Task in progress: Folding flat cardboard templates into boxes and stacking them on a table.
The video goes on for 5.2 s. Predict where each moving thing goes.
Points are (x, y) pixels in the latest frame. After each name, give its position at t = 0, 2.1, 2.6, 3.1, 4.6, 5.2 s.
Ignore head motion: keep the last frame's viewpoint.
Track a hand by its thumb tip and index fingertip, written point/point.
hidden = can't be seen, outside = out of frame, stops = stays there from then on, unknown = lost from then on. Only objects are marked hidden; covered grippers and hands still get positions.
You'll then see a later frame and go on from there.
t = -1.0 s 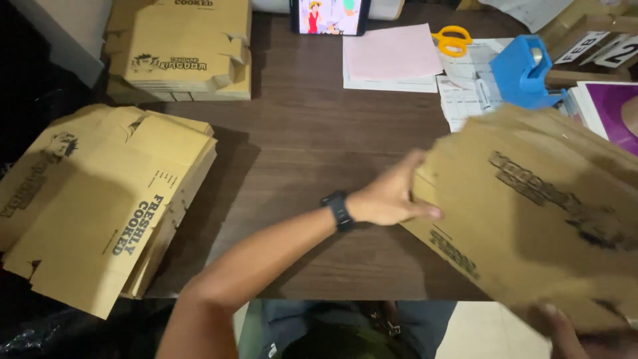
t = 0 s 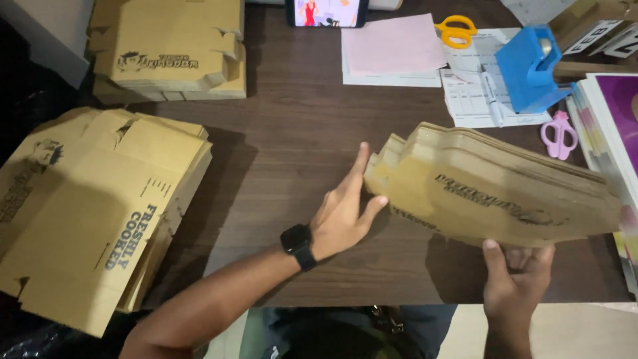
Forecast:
stack of flat brown cardboard box templates: (488, 194) (476, 191) (486, 193) (479, 199) (162, 28) (160, 33)
left hand: (385, 196)/(363, 144) (405, 190)/(404, 151) (405, 196)/(401, 151) (377, 199)/(376, 163) (108, 45)/(74, 21) (24, 245)/outside
right hand: (490, 241)/(528, 215) (496, 199)/(510, 132) (508, 238)/(534, 214) (503, 242)/(514, 226) (215, 39)/(236, 14) (181, 144)/(172, 91)

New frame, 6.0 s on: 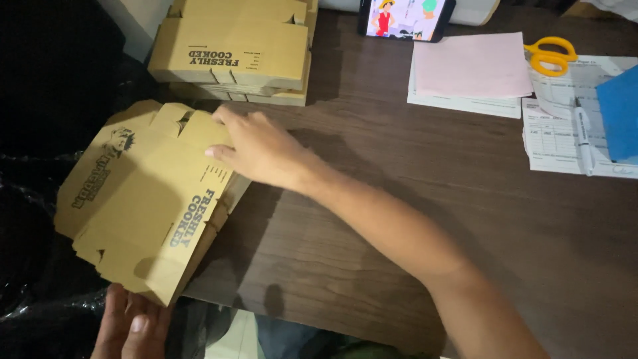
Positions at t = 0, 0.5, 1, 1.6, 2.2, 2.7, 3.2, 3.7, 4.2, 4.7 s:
stack of flat brown cardboard box templates: (148, 194) (148, 202) (143, 203) (152, 210) (151, 228) (286, 205) (428, 271) (436, 272) (434, 274) (441, 272)
left hand: (142, 306)/(138, 312) (136, 328)/(123, 277) (138, 341)/(117, 291) (95, 328)/(112, 302) (150, 321)/(113, 302) (249, 296)/(222, 278) (311, 276)/(316, 236) (351, 289)/(314, 243) (354, 289)/(311, 242) (355, 284)/(306, 246)
right hand: (210, 156)/(215, 125) (210, 153)/(208, 128) (207, 150)/(206, 126) (217, 145)/(225, 123) (215, 184)/(204, 136) (384, 217)/(388, 159) (482, 266)/(487, 237) (512, 290)/(583, 225) (498, 276)/(549, 220) (514, 269)/(539, 215)

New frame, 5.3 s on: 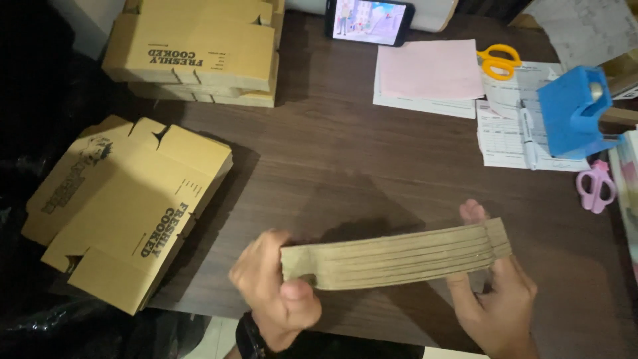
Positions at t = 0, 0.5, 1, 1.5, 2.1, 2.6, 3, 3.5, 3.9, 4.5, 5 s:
stack of flat brown cardboard box templates: (394, 257) (382, 251) outside outside outside outside outside outside outside outside outside
left hand: (294, 287)/(299, 218) (296, 283)/(293, 260) (266, 323)/(264, 353) (263, 313)/(295, 315) outside/(239, 332) (301, 349)/(290, 357) outside outside (281, 341)/(267, 352) (275, 357)/outside outside/(273, 343)
right hand: (457, 254)/(482, 209) (458, 264)/(422, 208) outside/(382, 352) outside outside/(325, 341) outside/(318, 358) outside outside outside outside outside/(315, 356)

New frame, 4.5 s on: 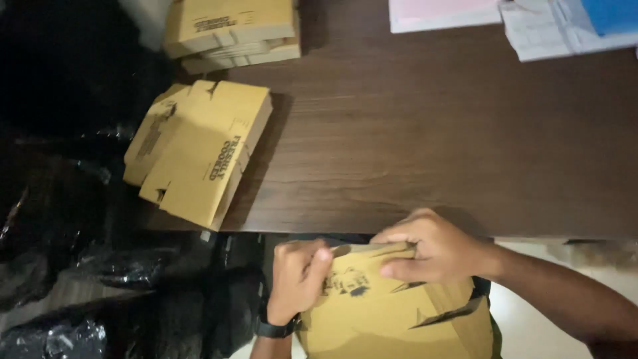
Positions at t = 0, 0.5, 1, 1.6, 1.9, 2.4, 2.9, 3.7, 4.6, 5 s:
stack of flat brown cardboard box templates: (391, 311) (381, 318) (381, 323) (361, 320) (365, 323) (366, 321) (372, 318) stops
left hand: (334, 245)/(315, 271) (334, 239)/(331, 232) (366, 250)/(349, 263) (291, 253)/(314, 263) (291, 255)/(315, 264) (289, 250)/(314, 263) (298, 252)/(319, 262) stops
right hand: (380, 269)/(372, 253) (370, 260)/(371, 252) (363, 276)/(363, 261) (412, 310)/(364, 255) (411, 309)/(365, 260) (410, 304)/(361, 259) (411, 311)/(408, 261) (400, 302)/(410, 264) (404, 305)/(411, 273) (405, 295)/(410, 269)

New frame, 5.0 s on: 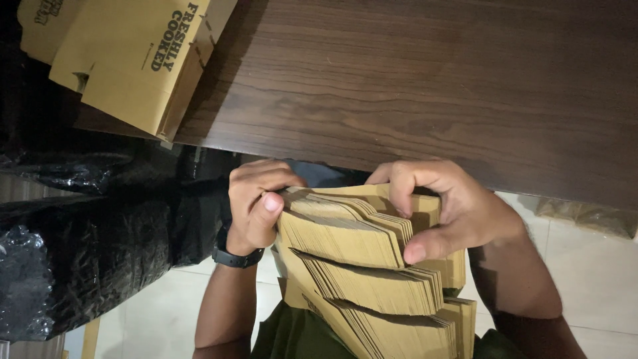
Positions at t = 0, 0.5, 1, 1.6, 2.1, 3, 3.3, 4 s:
stack of flat brown cardboard box templates: (364, 277) (366, 278) (365, 281) (363, 287) (363, 285) (367, 284) (368, 282) (373, 287)
left hand: (276, 195)/(303, 200) (284, 195)/(307, 200) (278, 200)/(303, 204) (284, 227)/(324, 189) (282, 228)/(323, 190) (285, 227)/(327, 187) (287, 226)/(328, 187) (307, 238)/(343, 192)
right hand: (407, 253)/(416, 220) (409, 273)/(405, 221) (401, 258)/(406, 220) (400, 274)/(401, 226) (401, 258)/(410, 227) (402, 260)/(403, 223) (406, 255)/(402, 220) (405, 270)/(412, 226)

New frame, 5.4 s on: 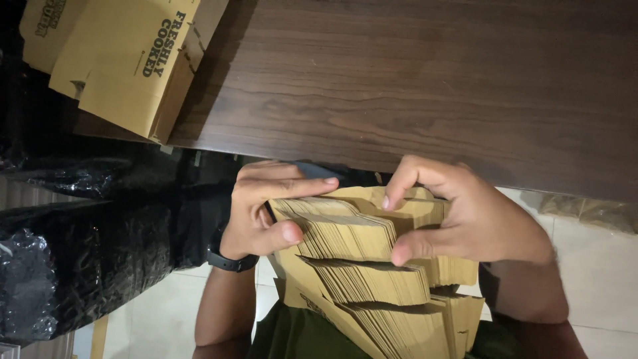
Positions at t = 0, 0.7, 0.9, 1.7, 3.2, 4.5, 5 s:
stack of flat brown cardboard box templates: (361, 279) (359, 278) (359, 278) (362, 280) (342, 290) (334, 224) (354, 244)
smaller stack of flat brown cardboard templates: hidden hidden hidden hidden (423, 244) outside outside
left hand: (299, 231)/(334, 183) (296, 229)/(332, 181) (300, 230)/(334, 183) (301, 234)/(336, 186) (290, 249)/(330, 229) (312, 148)/(299, 176) (304, 159)/(292, 192)
right hand: (392, 261)/(393, 212) (392, 228)/(384, 217) (390, 262)/(388, 217) (398, 230)/(388, 192) (410, 207)/(399, 190) outside outside

